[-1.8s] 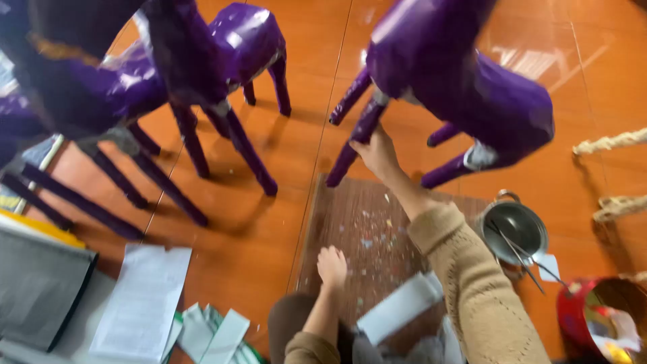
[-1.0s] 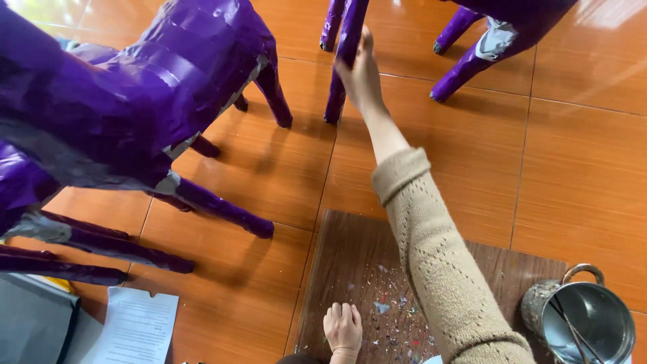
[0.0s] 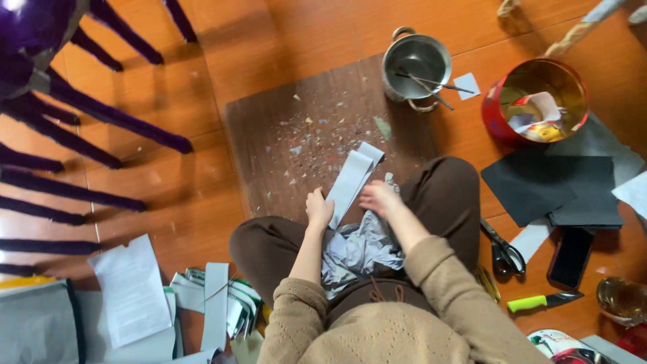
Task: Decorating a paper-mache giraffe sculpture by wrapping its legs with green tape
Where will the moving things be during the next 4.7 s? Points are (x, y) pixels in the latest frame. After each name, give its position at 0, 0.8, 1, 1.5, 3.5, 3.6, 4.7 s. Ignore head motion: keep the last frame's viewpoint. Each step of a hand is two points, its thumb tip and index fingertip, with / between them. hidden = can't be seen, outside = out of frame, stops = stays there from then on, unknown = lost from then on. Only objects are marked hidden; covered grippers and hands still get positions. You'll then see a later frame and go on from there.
folded pale paper strip: (353, 182) (344, 177) (341, 182) (493, 171) hidden hidden (496, 189)
left hand: (332, 200)/(322, 189) (347, 188)/(338, 184) (353, 179)/(343, 184) (254, 214)/(257, 210) (219, 341)/(214, 331) (216, 343)/(207, 331) (256, 224)/(250, 218)
right hand: (361, 189)/(370, 182) (347, 197)/(351, 187) (357, 199)/(358, 183) (509, 191)/(512, 172) (391, 160)/(390, 156) (391, 160)/(389, 156) (545, 104)/(537, 101)

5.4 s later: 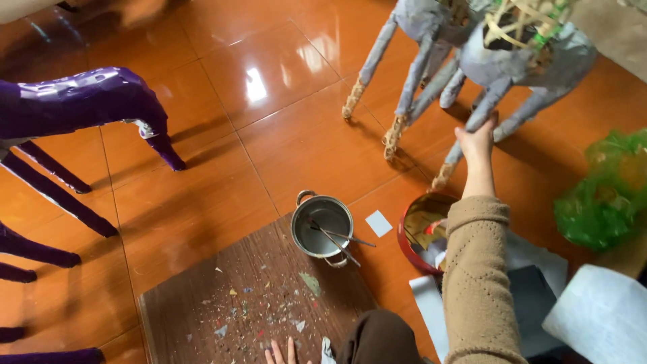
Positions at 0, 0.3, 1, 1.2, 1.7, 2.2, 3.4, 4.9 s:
paper-covered bamboo giraffe: (526, 56) (574, 37) outside (146, 344) (211, 284) (209, 286) (142, 325) (198, 294)
left hand: (313, 353)/(289, 330) (314, 352)/(290, 332) outside outside outside outside outside outside
right hand: (457, 127)/(495, 109) (491, 120)/(515, 106) outside outside (297, 352)/(308, 346) (272, 322)/(286, 310) outside outside

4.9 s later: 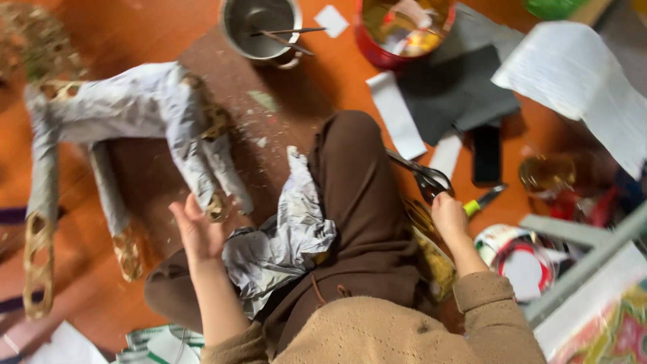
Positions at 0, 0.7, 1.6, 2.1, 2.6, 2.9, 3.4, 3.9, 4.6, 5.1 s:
paper-covered bamboo giraffe: (126, 104) (110, 120) (112, 117) (115, 113) (123, 109) stops
gold-handled scissors: (420, 217) (416, 208) (234, 193) (288, 185) (419, 223) (419, 223) (419, 223) hidden hidden hidden
dark gray sheet: (443, 96) (443, 96) (443, 96) (443, 96) (443, 96) (444, 92) (456, 94) (308, 146) (271, 205) (239, 211)
left hand: (170, 201)/(194, 190) (197, 216)/(205, 208) (209, 214)/(219, 206) (200, 210)/(214, 203) (181, 223)/(183, 218) (117, 259)/(129, 234) unknown
right hand: (435, 199)/(435, 200) (418, 210)/(417, 188) (238, 192)/(230, 184) (276, 173)/(279, 164) (417, 195)/(416, 196) (433, 122)/(437, 137) (454, 112)/(456, 116) (308, 172)/(310, 160) (286, 202)/(278, 182) (259, 201)/(244, 173)

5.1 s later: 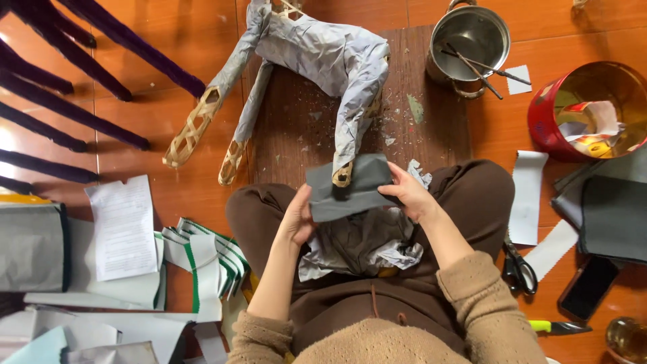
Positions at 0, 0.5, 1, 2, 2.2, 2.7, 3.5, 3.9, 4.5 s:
dark gray sheet: (351, 188) (386, 166) (352, 184) (332, 166) (331, 166) (347, 175) (355, 175) (351, 174) (343, 177)
left hand: (314, 188)/(313, 183) (322, 185)/(319, 174) (326, 189)/(332, 189) (342, 179)/(323, 165) (346, 169)/(327, 161) (360, 154)/(345, 140) (365, 161)/(353, 147) (363, 155)/(354, 145) (359, 152)/(353, 154)
right hand: (376, 193)/(377, 161) (410, 168)/(411, 151) (330, 222)/(332, 205) (350, 157)/(353, 158) (349, 151)/(355, 153) (349, 149)/(355, 147) (360, 175)/(363, 176) (358, 172)/(362, 163) (350, 155)/(348, 151)

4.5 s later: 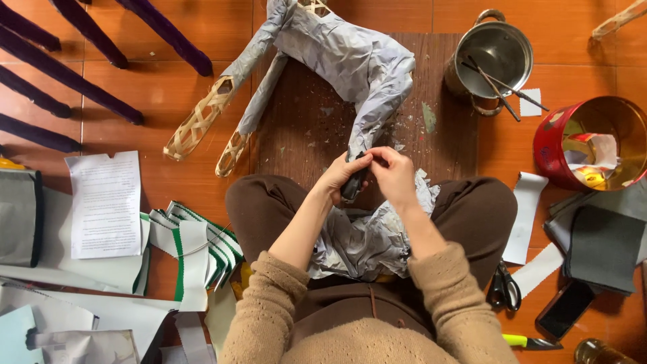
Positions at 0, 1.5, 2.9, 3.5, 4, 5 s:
green tape strip: hidden (179, 259) (453, 280) (419, 255) (486, 60) (463, 132)
long white backing strip: hidden hidden (440, 255) (478, 297) (406, 264) (469, 277)
left hand: (374, 156)/(366, 157) (209, 224)/(172, 219) (336, 265)/(344, 253) (410, 250)/(408, 243) (369, 220)/(373, 217) unknown
right hand: (366, 158)/(364, 154) (441, 182)/(437, 175) (594, 272)/(592, 268) (416, 254)/(410, 228) (503, 64)/(504, 64) (472, 112)/(472, 96)

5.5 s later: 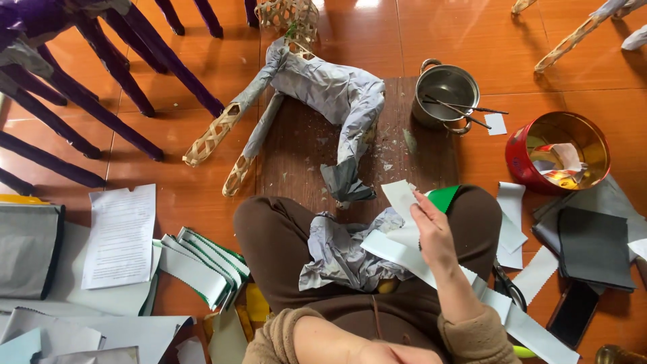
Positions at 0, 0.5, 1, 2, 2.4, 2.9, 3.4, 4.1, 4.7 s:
green tape strip: (425, 200) (421, 201) (422, 188) (373, 184) (373, 184) (374, 191) (384, 183) (391, 180) (391, 174)
right hand: (416, 207)/(412, 192) (409, 209)/(407, 194) (405, 201)/(401, 188) (336, 182)/(330, 167) (337, 182)/(329, 167) (356, 215)/(350, 226) (365, 185)/(364, 193) (366, 183)/(363, 186) (355, 162)/(348, 173)

